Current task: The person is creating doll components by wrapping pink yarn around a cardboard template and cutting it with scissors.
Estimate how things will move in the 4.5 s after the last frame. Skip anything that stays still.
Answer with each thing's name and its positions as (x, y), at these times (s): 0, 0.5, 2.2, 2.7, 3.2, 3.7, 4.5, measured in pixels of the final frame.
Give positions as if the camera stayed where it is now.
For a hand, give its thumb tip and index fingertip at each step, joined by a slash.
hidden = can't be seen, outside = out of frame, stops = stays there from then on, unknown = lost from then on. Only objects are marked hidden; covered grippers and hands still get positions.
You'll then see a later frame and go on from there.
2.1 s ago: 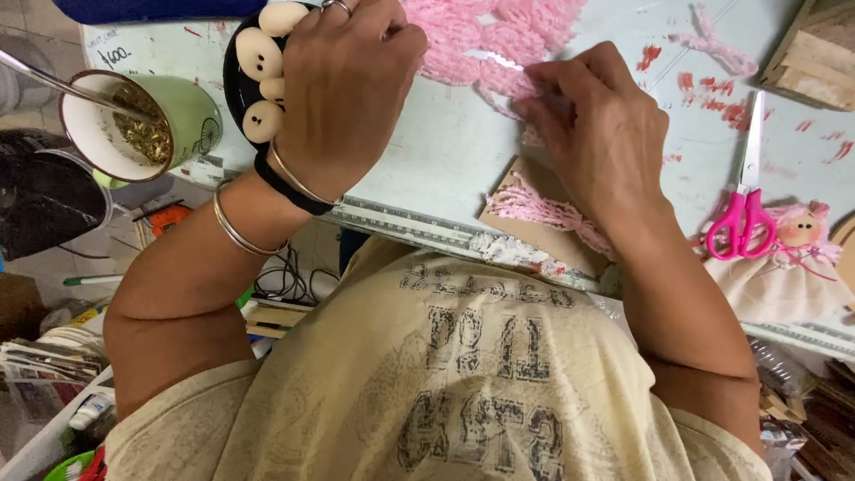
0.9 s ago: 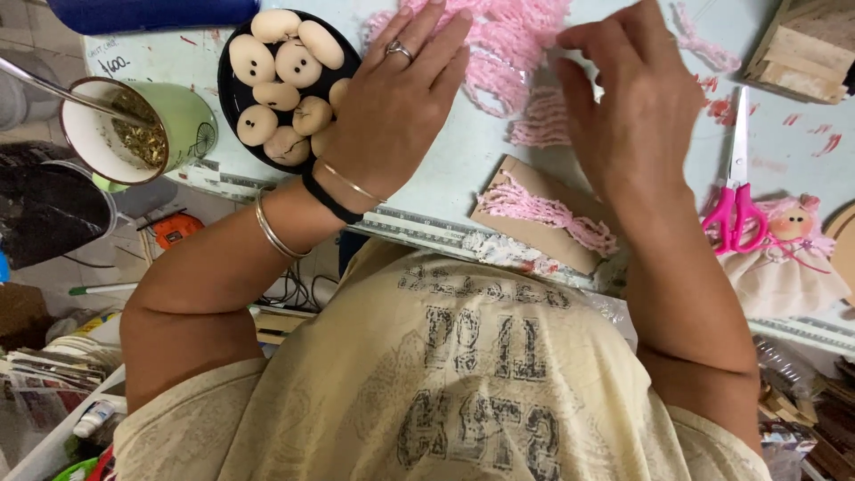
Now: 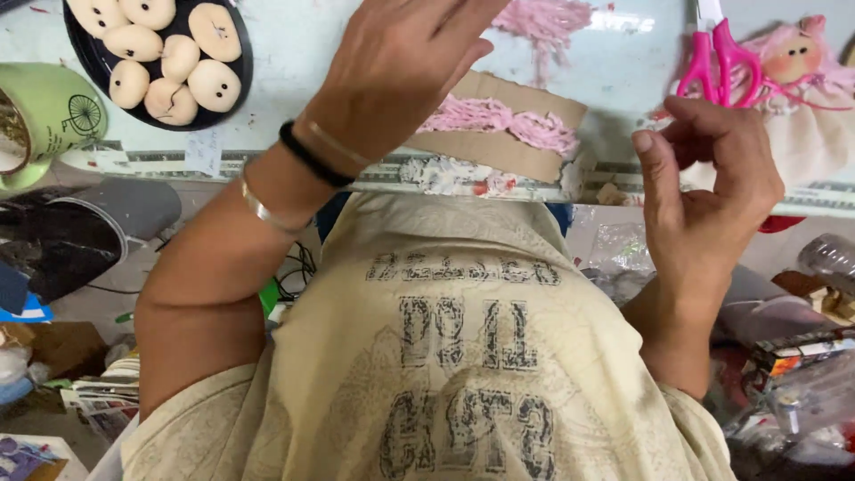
small bundle of pink yarn strands: (541, 20) (510, 13) (495, 28) (511, 66) (510, 68) (500, 60) (506, 184)
right hand: (641, 127)/(669, 107) (533, 41)/(561, 24) (547, 45)/outside (557, 89)/(559, 64) (559, 88)/(568, 71) (553, 83)/(558, 76) (531, 194)/(534, 187)

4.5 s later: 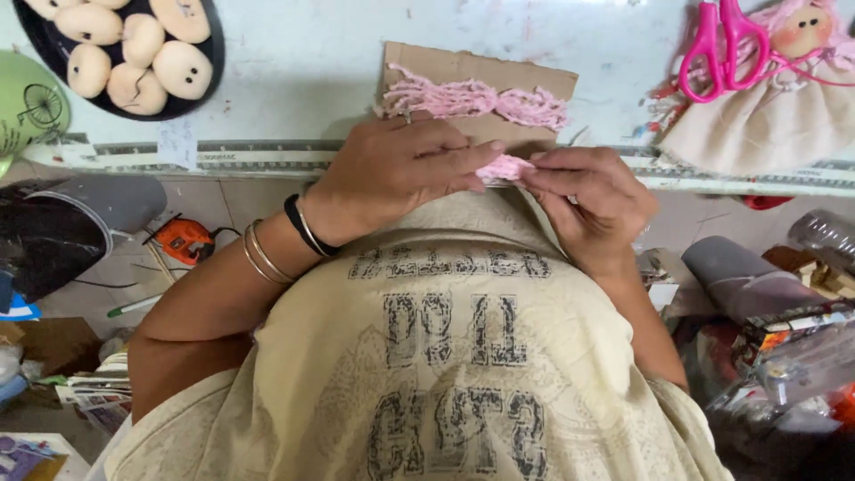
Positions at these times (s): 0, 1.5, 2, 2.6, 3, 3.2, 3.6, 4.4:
small bundle of pink yarn strands: (500, 168) (524, 136) (525, 137) (519, 135) (524, 131) (523, 131) (531, 131) (530, 130)
cardboard template with tied pink yarn: (476, 99) (497, 82) (496, 85) (488, 85) stops
left hand: (481, 184)/(494, 153) (495, 131)/(505, 119) (498, 115)/(492, 124) (490, 110)/(491, 128) (485, 120)/(481, 135) (493, 119)/(489, 132) (484, 118)/(501, 131) (490, 131)/(499, 134)
right hand: (526, 182)/(529, 174) (553, 110)/(575, 91) (592, 127)/(606, 112) (547, 141)/(547, 138) (555, 130)/(555, 131) (553, 130)/(559, 133) (568, 151)/(596, 131) (558, 161)/(600, 148)

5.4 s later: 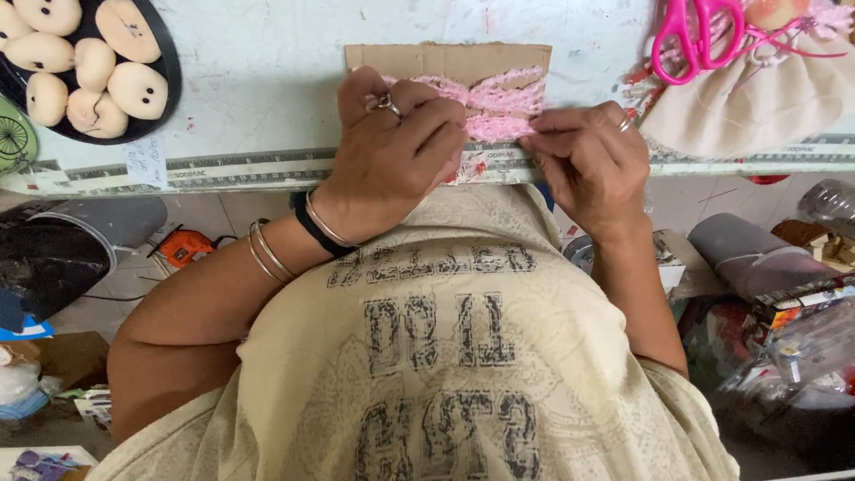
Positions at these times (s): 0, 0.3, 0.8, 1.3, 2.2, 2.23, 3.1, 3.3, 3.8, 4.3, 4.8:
small bundle of pink yarn strands: (490, 127) (492, 129) (488, 128) (486, 127) (489, 132) (489, 132) (467, 140) hidden hidden hidden hidden
left hand: (447, 112)/(441, 139) (443, 111)/(442, 142) (448, 114)/(449, 136) (446, 113)/(451, 137) (439, 111)/(444, 140) (439, 111)/(445, 140) (446, 125)/(440, 146) (451, 131)/(444, 147) (458, 164)/(447, 173) (466, 209)/(494, 153) (446, 231)/(465, 204)
right hand: (524, 135)/(543, 146) (541, 151)/(594, 150) (512, 145)/(521, 125) (503, 143)/(517, 136) (528, 149)/(551, 128) (524, 152)/(543, 127) (459, 161)/(473, 134) (460, 147)/(467, 134) (485, 165)/(474, 168) (478, 221)/(480, 203) (464, 222)/(466, 231)

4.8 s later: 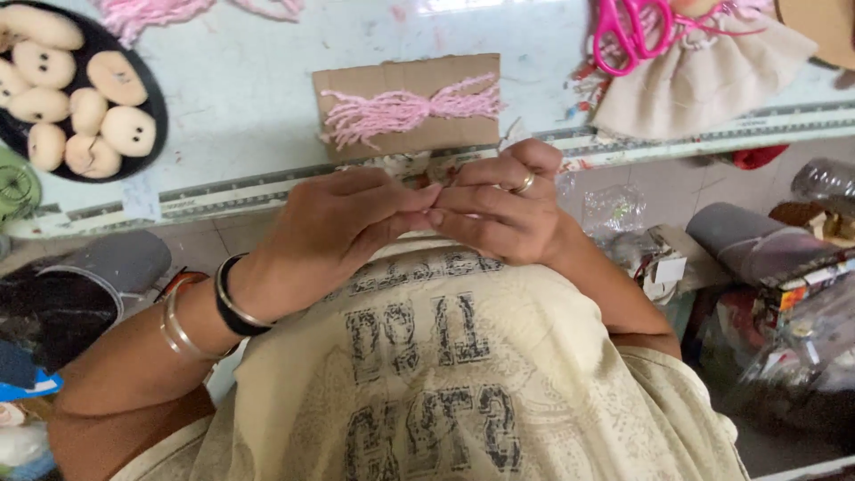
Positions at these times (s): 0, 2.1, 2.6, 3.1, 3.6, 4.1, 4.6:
small bundle of pink yarn strands: hidden (438, 164) (438, 159) (451, 159) (492, 216) (481, 196) (456, 122)
pink-handled scissors: (625, 16) (623, 22) (526, 79) stops
thin beige thread: hidden hidden hidden hidden hidden (500, 160) (498, 142)
left hand: (417, 222)/(432, 196) (403, 173)/(405, 171) (394, 154)/(404, 159) (420, 163)/(418, 163) (471, 210)/(466, 193) (456, 194)/(461, 177) (431, 130)/(438, 130)
right hand: (434, 213)/(436, 222) (609, 8)/(635, 2) (534, 81)/(544, 77) (645, 76)/(668, 63) (537, 168)/(533, 155) (536, 165)/(523, 168) (539, 140)/(518, 155)

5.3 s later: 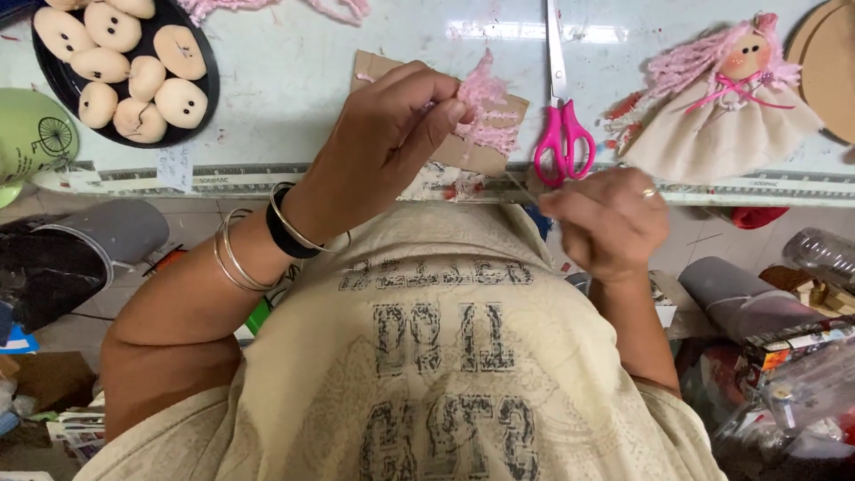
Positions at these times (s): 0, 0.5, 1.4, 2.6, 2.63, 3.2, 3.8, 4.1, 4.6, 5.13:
small bundle of pink yarn strands: (474, 96) (453, 77) (457, 92) (459, 90) (457, 91) (511, 157) (518, 160) (521, 169) (500, 161) (494, 149)
thin beige thread: (518, 183) (514, 192) (492, 174) hidden hidden hidden (530, 136) (521, 131) hidden hidden
left hand: (457, 109)/(455, 126) (439, 89)/(441, 103) (447, 108)/(469, 127) (448, 109)/(474, 112) (448, 111)/(479, 107) (489, 177)/(473, 200) (495, 181)/(476, 199) (499, 188)/(472, 207) (477, 179)/(460, 191) (473, 171)/(450, 190)
right hand: (573, 193)/(546, 207) (601, 237)/(581, 237) (524, 176)/(517, 178) (720, 141)/(715, 152) (737, 133)/(741, 146) (518, 195)/(525, 182) (555, 125)/(539, 138) (539, 89)/(534, 110) (501, 157)/(483, 149) (460, 188)/(456, 194)

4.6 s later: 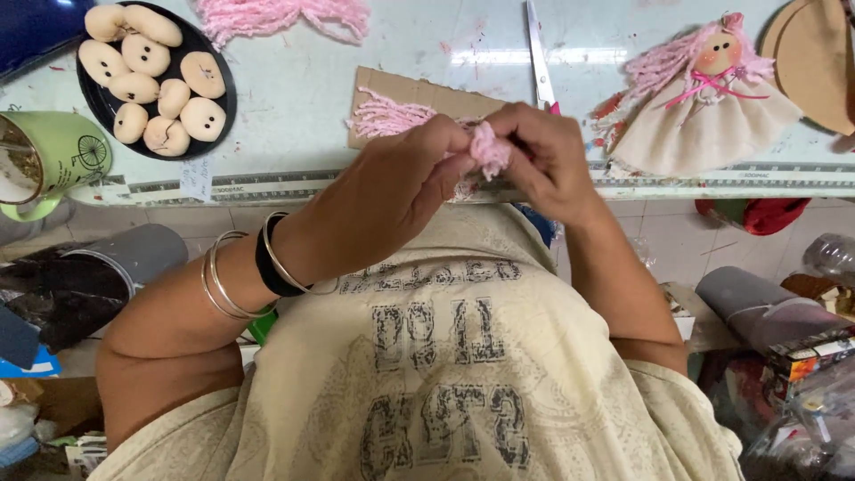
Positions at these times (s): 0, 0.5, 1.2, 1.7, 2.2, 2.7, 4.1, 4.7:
small bundle of pink yarn strands: (486, 148) (482, 140) (463, 120) (472, 128) (472, 148) (466, 142) (463, 143) (457, 142)
left hand: (467, 165)/(452, 178) (464, 160)/(444, 180) (444, 135)/(439, 153) (445, 143)/(446, 164) (451, 167)/(456, 182) (437, 162)/(438, 181) (436, 161)/(447, 177) (426, 156)/(435, 169)
right hand: (492, 152)/(476, 147) (457, 186)/(454, 191) (458, 188)/(448, 190) (452, 205)/(440, 202) (496, 108)/(474, 125) (452, 170)/(441, 167) (491, 127)/(473, 149) (448, 136)/(432, 140)

